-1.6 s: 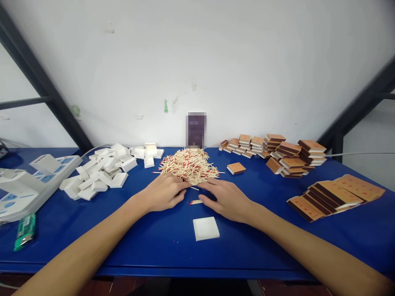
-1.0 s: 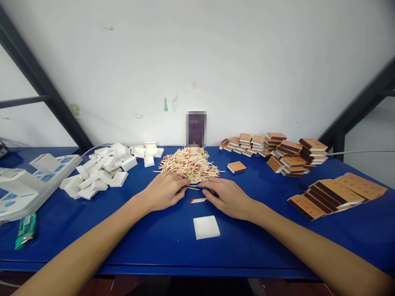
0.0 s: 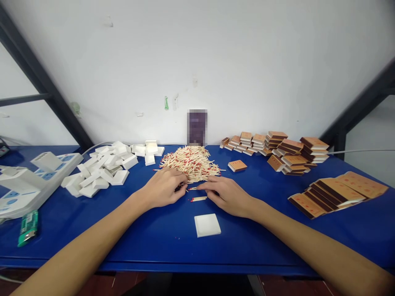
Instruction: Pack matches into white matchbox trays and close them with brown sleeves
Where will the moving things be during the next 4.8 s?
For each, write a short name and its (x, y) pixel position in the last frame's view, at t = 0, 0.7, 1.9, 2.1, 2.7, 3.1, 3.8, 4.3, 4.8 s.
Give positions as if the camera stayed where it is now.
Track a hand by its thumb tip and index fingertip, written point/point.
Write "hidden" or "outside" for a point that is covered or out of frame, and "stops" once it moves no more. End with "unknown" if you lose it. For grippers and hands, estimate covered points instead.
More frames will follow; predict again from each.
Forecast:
left hand: (186, 185)/(184, 187) (185, 184)/(180, 189) (194, 212)/(189, 205) (204, 245)/(197, 218) (176, 187)/(178, 185) (180, 187)/(182, 189) (181, 188)/(182, 190) (177, 182)/(177, 184) (184, 190)/(187, 191)
right hand: (207, 190)/(196, 189) (205, 194)/(199, 195) (205, 205)/(207, 208) (210, 185)/(212, 191) (205, 186)/(195, 184) (204, 187)/(199, 189) (204, 188)/(203, 191) (201, 190)/(199, 194) (206, 191)/(206, 194)

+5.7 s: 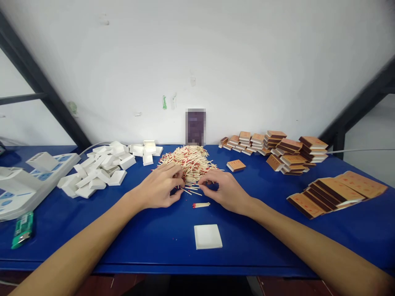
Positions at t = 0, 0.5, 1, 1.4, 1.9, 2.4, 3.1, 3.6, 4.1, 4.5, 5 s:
left hand: (183, 190)/(181, 190) (187, 193)/(186, 195) (186, 192)/(186, 186) (189, 194)/(187, 194) (193, 195)/(188, 194) (184, 189)/(182, 190) (184, 186)/(183, 187) (175, 182)/(176, 183) (187, 192)/(188, 192) (183, 188)/(181, 190) (184, 178)/(192, 173)
right hand: (201, 186)/(199, 189) (200, 192)/(198, 189) (202, 190)/(200, 192) (202, 191)/(199, 194) (200, 192)/(199, 195) (199, 194)/(197, 194) (203, 196)/(201, 199) (202, 210)/(201, 208) (199, 190)/(191, 187) (197, 190)/(193, 188) (201, 190)/(200, 192)

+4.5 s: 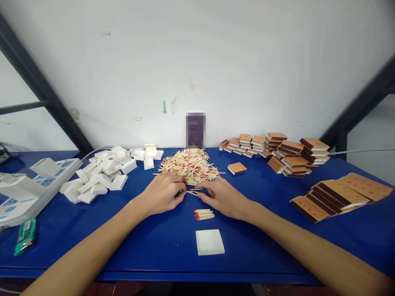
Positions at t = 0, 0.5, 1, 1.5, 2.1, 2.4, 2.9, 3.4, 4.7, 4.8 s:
left hand: (185, 192)/(183, 194) (185, 182)/(193, 177) (197, 192)/(199, 193) (177, 191)/(179, 193) (192, 203)/(194, 206) (184, 198)/(184, 198) (190, 200)/(188, 201) (185, 200)/(187, 196) (190, 198)/(191, 198) (186, 190)/(187, 192)
right hand: (199, 194)/(195, 192) (202, 194)/(202, 196) (201, 195)/(201, 196) (204, 197)/(202, 195) (204, 195)/(203, 196) (205, 193)/(203, 194) (207, 194)/(204, 196) (211, 193)/(205, 195) (204, 195)/(202, 197) (203, 195)/(202, 197)

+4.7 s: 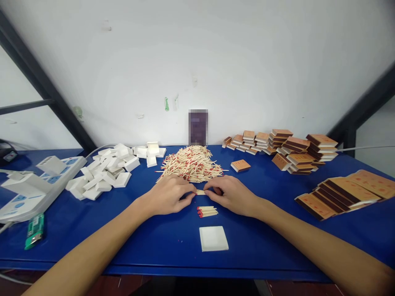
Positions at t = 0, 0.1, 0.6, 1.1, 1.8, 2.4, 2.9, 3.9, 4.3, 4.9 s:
left hand: (193, 195)/(194, 196) (189, 187)/(190, 189) (177, 188)/(178, 189) (176, 188)/(177, 191) (187, 193)/(189, 195) (188, 194)/(193, 199) (188, 194)/(194, 197) (182, 183)/(186, 183) (182, 188)/(183, 189) (194, 193)/(198, 195)
right hand: (207, 193)/(205, 195) (206, 192)/(204, 194) (207, 198)/(205, 200) (213, 211)/(210, 211) (204, 189)/(200, 191) (207, 186)/(202, 189) (205, 190)/(197, 191) (204, 193)/(199, 197) (205, 192)/(199, 194) (209, 198)/(208, 199)

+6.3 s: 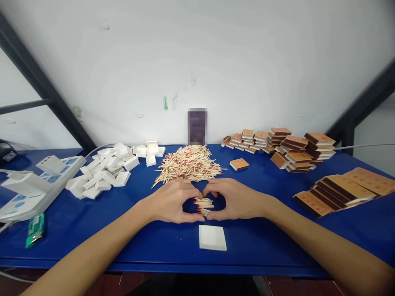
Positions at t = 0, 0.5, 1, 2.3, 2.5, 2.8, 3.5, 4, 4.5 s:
white matchbox tray: (212, 238) (212, 238) (212, 238) (212, 238) (212, 238) (203, 223) (206, 222) stops
small bunch of red-tipped matches: (204, 206) (204, 200) (203, 196) (207, 206) (208, 219) (207, 222) (206, 221) (206, 221) (209, 219)
left hand: (203, 220)/(200, 203) (202, 206)/(201, 203) (200, 203)/(200, 198) (198, 191)/(201, 187) (202, 197)/(203, 194) (201, 196)/(202, 197) (192, 199)/(189, 200) (192, 198)/(191, 199) (203, 218)/(203, 219)
right hand: (208, 217)/(208, 201) (206, 204)/(205, 199) (204, 198)/(202, 199) (213, 209)/(209, 212) (216, 225)/(216, 229) (207, 227)/(210, 230) (219, 217)/(214, 219) (214, 196)/(215, 200) (216, 203)/(213, 203)

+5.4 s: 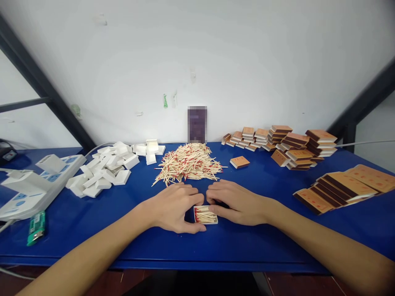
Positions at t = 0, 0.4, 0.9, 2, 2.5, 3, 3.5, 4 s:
left hand: (205, 231)/(194, 210) (207, 228)/(196, 210) (202, 201)/(196, 205) (204, 229)/(196, 210) (205, 237)/(196, 214) (180, 173)/(178, 175) (184, 184)/(183, 184) (184, 182)/(181, 185)
right hand: (208, 208)/(217, 210) (211, 205)/(217, 211) (209, 226)/(209, 210) (215, 213)/(215, 208) (211, 211)/(212, 205) (214, 183)/(211, 182) (201, 183)/(198, 179) (201, 184)/(203, 185)

